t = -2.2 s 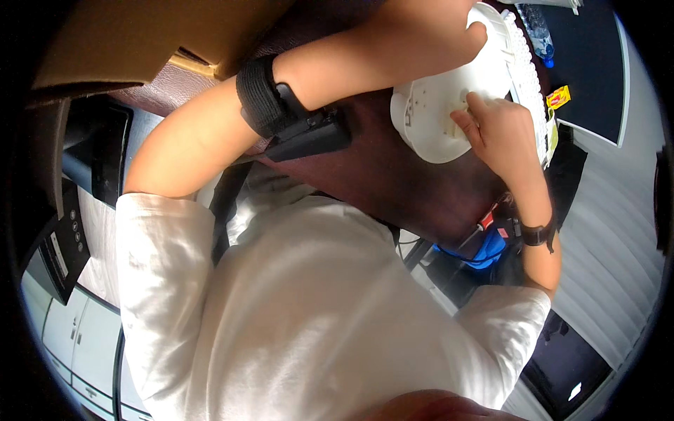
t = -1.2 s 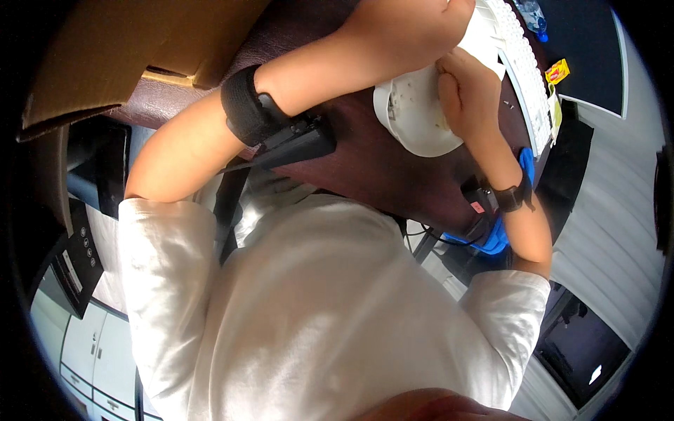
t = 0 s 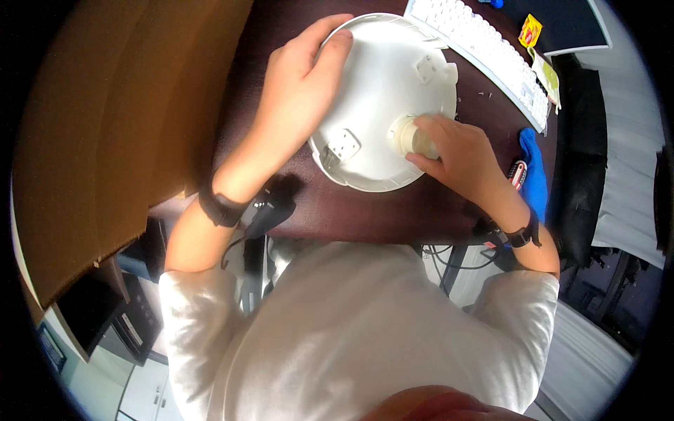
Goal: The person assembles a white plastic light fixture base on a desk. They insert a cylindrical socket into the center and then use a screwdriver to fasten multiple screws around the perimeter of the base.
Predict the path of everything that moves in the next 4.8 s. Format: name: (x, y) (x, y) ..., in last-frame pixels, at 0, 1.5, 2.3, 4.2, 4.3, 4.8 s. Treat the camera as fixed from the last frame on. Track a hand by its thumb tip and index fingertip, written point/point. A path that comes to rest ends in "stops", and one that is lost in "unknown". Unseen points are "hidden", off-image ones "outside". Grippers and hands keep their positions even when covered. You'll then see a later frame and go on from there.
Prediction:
round white plastic fixture base: (381, 102) (365, 100) (361, 97) (365, 100) (365, 99) (375, 102)
left hand: (349, 37)/(352, 25) (365, 38)/(367, 25) (370, 33)/(371, 21) (367, 36)/(365, 22) (377, 33)/(371, 18) (368, 39)/(364, 23)
right hand: (415, 157)/(422, 126) (433, 161)/(414, 132) (427, 159)/(422, 123) (413, 155)/(428, 131) stops

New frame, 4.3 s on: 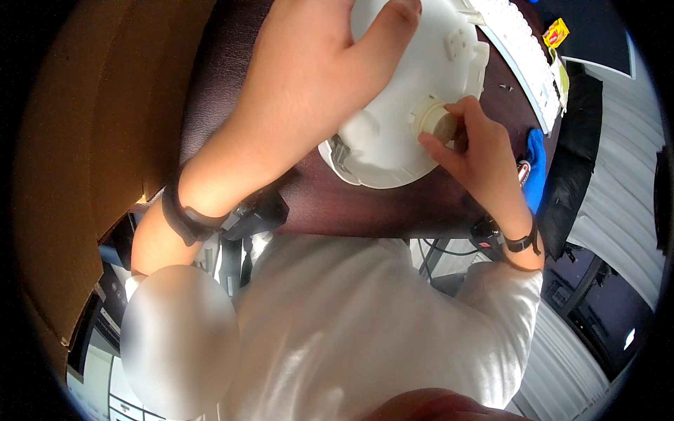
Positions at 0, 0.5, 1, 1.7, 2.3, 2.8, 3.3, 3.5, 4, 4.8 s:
round white plastic fixture base: (399, 82) (406, 84) (413, 85) (413, 87) (414, 87) (416, 90) (419, 88) (420, 88) (421, 83) (414, 90)
cream cylindrical socket: (438, 122) (436, 123) (437, 125) (460, 125) (464, 118) (466, 120) (459, 126) (482, 125) (483, 133) (463, 129)
left hand: outside outside outside outside outside (415, 5)/outside unknown
right hand: (427, 143)/(451, 123) (426, 141)/(449, 121) (437, 143)/(449, 112) (459, 148)/(467, 109) (461, 140)/(470, 103) (466, 141)/(470, 103) (461, 147)/(473, 113) (484, 144)/(489, 107) (488, 152)/(488, 108) (464, 149)/(480, 121)

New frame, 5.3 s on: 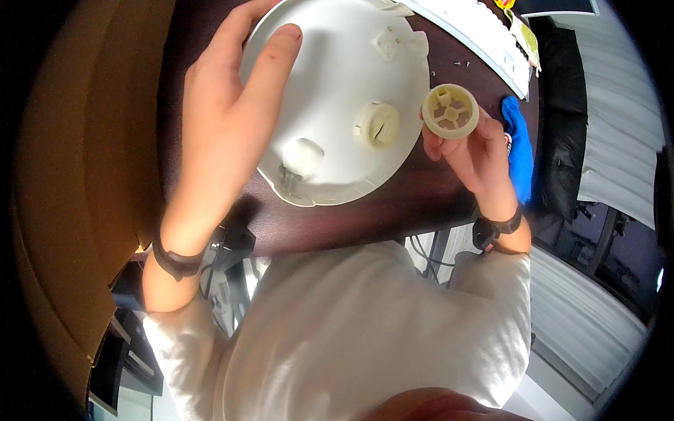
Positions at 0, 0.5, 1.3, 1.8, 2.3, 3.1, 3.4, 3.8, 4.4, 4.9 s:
cream cylindrical socket: (450, 112) (437, 105) (388, 129) (381, 130) (383, 128) (390, 129) (396, 130) (407, 124) (397, 126) (394, 129)
right hand: (473, 106)/(432, 98) (461, 100)/(427, 107) (401, 153)/(394, 126) (398, 152)/(385, 124) (397, 155)/(384, 121) (399, 151)/(390, 114) (407, 152)/(398, 114) (420, 147)/(413, 108) (411, 145)/(406, 114) (403, 152)/(386, 129)

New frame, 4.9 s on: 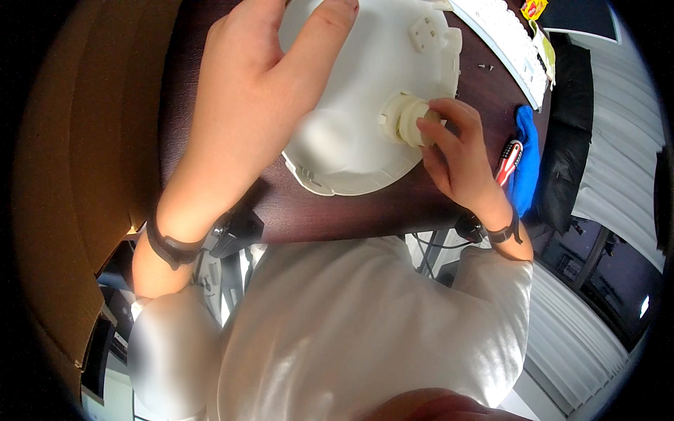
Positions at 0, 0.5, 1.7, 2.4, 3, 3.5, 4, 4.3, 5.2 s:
left hand: outside outside (346, 3)/outside (346, 1)/outside (345, 0)/outside (347, 0)/outside (344, 0)/outside outside (351, 2)/outside
right hand: (424, 148)/(412, 123) (430, 146)/(407, 124) (418, 145)/(415, 104) (401, 147)/(414, 107) (406, 145)/(419, 107) (409, 148)/(421, 111) (414, 152)/(427, 114) (411, 147)/(420, 111) (403, 149)/(416, 105)

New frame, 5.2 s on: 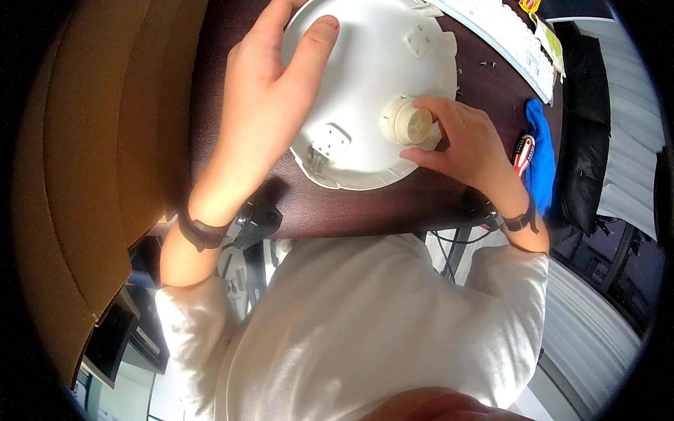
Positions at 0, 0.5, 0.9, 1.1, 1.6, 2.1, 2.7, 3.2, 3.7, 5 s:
right hand: (411, 146)/(418, 104) (418, 144)/(418, 108) (415, 144)/(419, 108) (418, 143)/(420, 109) (425, 144)/(427, 110) (423, 143)/(423, 103) (426, 141)/(422, 109) (415, 142)/(420, 109) (414, 144)/(419, 110) (409, 147)/(423, 107)

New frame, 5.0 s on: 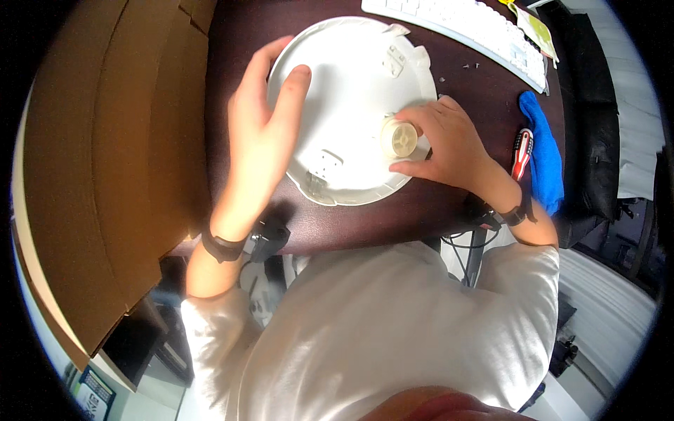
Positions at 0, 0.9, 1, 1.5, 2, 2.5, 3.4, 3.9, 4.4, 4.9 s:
round white plastic fixture base: (351, 111) (371, 113) stops
cream cylindrical socket: (400, 138) (414, 144) stops
red and white striped screwdriver: (520, 161) (520, 161) (520, 161) (520, 161) (509, 164) (529, 120) (508, 109) (514, 107) (522, 108) (529, 107)
small silver screw: hidden (445, 99) (445, 99) (445, 99) (445, 99) (445, 99) (445, 99) (454, 97) (468, 100) (471, 91)
left hand: (302, 69)/(294, 47) (294, 65)/(285, 50) (289, 62)/(282, 45) (269, 109)/(251, 94) (432, 118)/(436, 84) (369, 113)/(352, 71) (281, 103)/(243, 72) (290, 111)/(259, 77) (403, 117)/(396, 73) (470, 103)/(466, 82)
right hand: (399, 159)/(405, 120) (514, 137)/(523, 132) (510, 131)/(518, 123) (480, 111)/(489, 100) (497, 125)/(510, 118) (537, 97)/(534, 96) (522, 95)/(519, 95) (534, 100)/(528, 96) (547, 103)/(541, 100) (551, 105)/(544, 100)

